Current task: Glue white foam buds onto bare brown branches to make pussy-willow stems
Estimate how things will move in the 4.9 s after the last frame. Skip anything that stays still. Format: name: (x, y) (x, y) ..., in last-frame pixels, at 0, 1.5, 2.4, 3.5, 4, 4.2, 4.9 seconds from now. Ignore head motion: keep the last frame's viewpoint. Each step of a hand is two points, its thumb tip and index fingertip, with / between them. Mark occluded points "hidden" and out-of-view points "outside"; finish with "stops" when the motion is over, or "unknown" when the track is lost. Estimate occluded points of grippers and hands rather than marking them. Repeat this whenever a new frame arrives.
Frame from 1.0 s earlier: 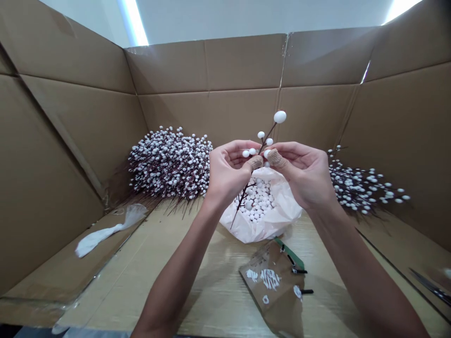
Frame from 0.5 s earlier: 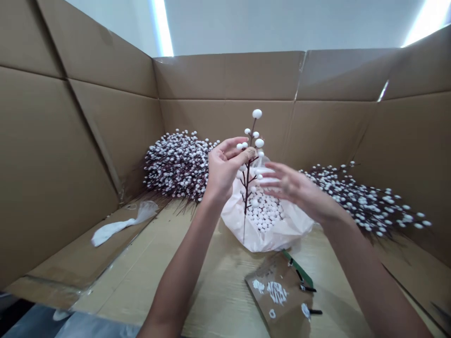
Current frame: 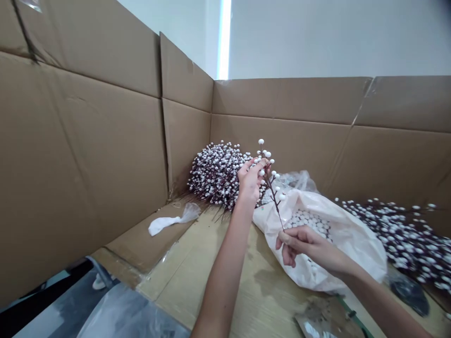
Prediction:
brown branch with a few white buds: hidden hidden hidden hidden (427, 185) outside (379, 184)
left hand: (267, 160)/(262, 159) (151, 162)/(152, 160) (218, 141)/(222, 141) (262, 148)/(254, 140) (273, 146)/(267, 143) (329, 173)/(318, 156) (296, 206)/(309, 202)
right hand: (281, 235)/(279, 253) (175, 161)/(174, 165) (405, 204)/(412, 214) (396, 222)/(402, 226) (424, 186)/(417, 184) outside (437, 180)/(400, 176)

